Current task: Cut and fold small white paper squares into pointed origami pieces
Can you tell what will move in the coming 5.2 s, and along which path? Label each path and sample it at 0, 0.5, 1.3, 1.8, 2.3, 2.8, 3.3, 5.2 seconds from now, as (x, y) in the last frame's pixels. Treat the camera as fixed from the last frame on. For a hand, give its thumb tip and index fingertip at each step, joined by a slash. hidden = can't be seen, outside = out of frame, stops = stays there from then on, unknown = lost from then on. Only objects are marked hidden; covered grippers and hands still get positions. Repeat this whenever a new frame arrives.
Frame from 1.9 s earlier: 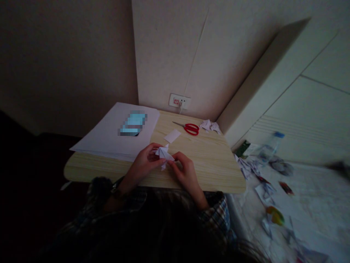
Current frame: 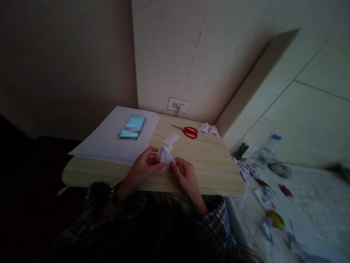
pointed white origami piece: (166, 156) (169, 155) (170, 153) (203, 143) (204, 140) (207, 140) (211, 140) (211, 140)
small white paper slip: (172, 139) (172, 139) (172, 139) (172, 139) (172, 139) (172, 139) (170, 138) (169, 163)
left hand: (167, 164)/(160, 154) (167, 164)/(163, 153) (166, 161)/(160, 151) (164, 161)/(161, 155) (165, 162)/(162, 156) (165, 156)/(164, 156) (141, 130)/(139, 119) unknown
right hand: (167, 161)/(168, 169) (170, 160)/(170, 170) (168, 160)/(168, 163) (209, 143)/(212, 139) (202, 145)/(204, 141) (196, 140)/(197, 135) (168, 142)/(170, 135) (176, 156)/(174, 157)

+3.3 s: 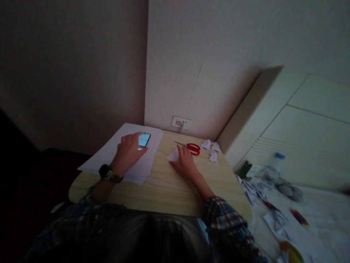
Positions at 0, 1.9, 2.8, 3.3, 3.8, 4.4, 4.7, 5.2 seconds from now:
small white paper slip: (174, 156) (174, 183) (167, 185) (166, 185) (163, 186) (168, 189) stops
right hand: (171, 158)/(173, 151) (180, 174)/(177, 175) (174, 178)/(168, 180) (172, 178)/(167, 180) (171, 178)/(168, 178) (175, 173)/(173, 177) (174, 173)/(174, 177) (175, 171)/(176, 176)

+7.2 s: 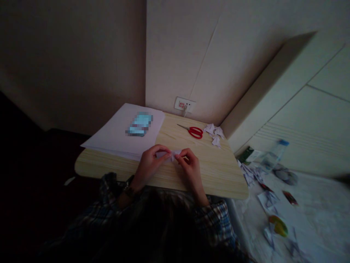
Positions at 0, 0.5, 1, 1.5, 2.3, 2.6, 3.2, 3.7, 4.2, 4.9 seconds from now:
small white paper slip: (172, 156) (172, 155) (172, 160) (172, 161) (172, 159) (173, 160) (173, 161) (173, 160) (169, 167) (171, 164)

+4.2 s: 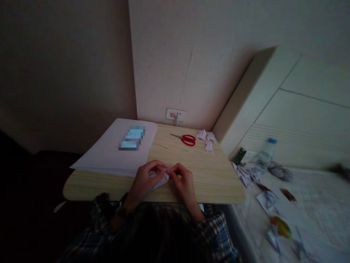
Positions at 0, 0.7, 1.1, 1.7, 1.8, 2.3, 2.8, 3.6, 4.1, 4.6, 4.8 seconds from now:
small white paper slip: (164, 178) (166, 176) (166, 181) (166, 182) (166, 180) (168, 173) (169, 174) (172, 168) (171, 167) (165, 167) (166, 167)
left hand: (167, 169)/(166, 168) (168, 167)/(168, 165) (166, 165)/(166, 164) (166, 165)/(165, 160) (165, 164)/(164, 158) (170, 168)/(169, 164) (173, 173)/(172, 170) (168, 168)/(168, 163) (167, 168)/(165, 168) (156, 165)/(158, 163) (157, 163)/(161, 161)
right hand: (165, 168)/(166, 163) (167, 167)/(167, 168) (166, 168)/(168, 177) (166, 169)/(167, 173) (167, 168)/(167, 170) (172, 166)/(173, 173) (173, 169)/(174, 172) (177, 164)/(176, 169) (178, 167)/(176, 171) (175, 170)/(167, 172) (175, 169)/(168, 172)

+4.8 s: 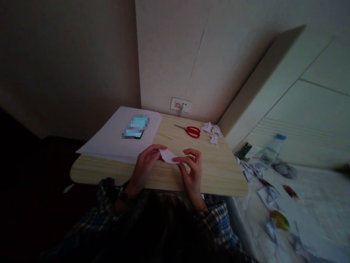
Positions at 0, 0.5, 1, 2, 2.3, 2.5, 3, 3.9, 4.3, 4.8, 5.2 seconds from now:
left hand: (161, 152)/(165, 150) (169, 156)/(161, 138) (173, 158)/(165, 139) (173, 156)/(170, 156) (170, 156)/(169, 157) (169, 157)/(171, 158) (169, 157)/(169, 156) (167, 155)/(168, 155) (168, 156)/(162, 146) (171, 155)/(164, 154) (165, 157)/(164, 159)
right hand: (179, 160)/(172, 161) (177, 159)/(173, 161) (177, 158)/(176, 161) (176, 157)/(177, 162) (175, 158)/(179, 157) (177, 158)/(179, 160) (182, 158)/(182, 153) (180, 158)/(179, 156) (177, 158)/(178, 161) (176, 157)/(178, 161) (182, 157)/(183, 154)

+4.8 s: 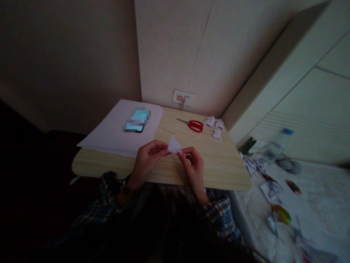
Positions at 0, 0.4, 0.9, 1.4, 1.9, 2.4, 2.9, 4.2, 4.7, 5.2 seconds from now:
small white paper slip: (174, 146) (173, 156) (173, 169) (176, 175) (176, 156) (202, 98) (199, 57) (183, 57) (178, 75) (192, 96)
left hand: (173, 149)/(166, 148) (167, 151)/(166, 153) (174, 152)/(171, 151) (172, 184)/(177, 179) (168, 152)/(170, 157) (194, 96)/(193, 100) (192, 52)/(193, 68) (185, 51)/(186, 64) (182, 73)/(180, 92) (178, 84)/(187, 96)
right hand: (178, 152)/(180, 155) (185, 151)/(185, 148) (176, 152)/(179, 152) (187, 150)/(185, 151) (182, 151)/(178, 152) (198, 93)/(202, 97) (202, 54)/(200, 56) (182, 79)/(189, 55) (186, 119)/(165, 86) (198, 100)/(207, 103)

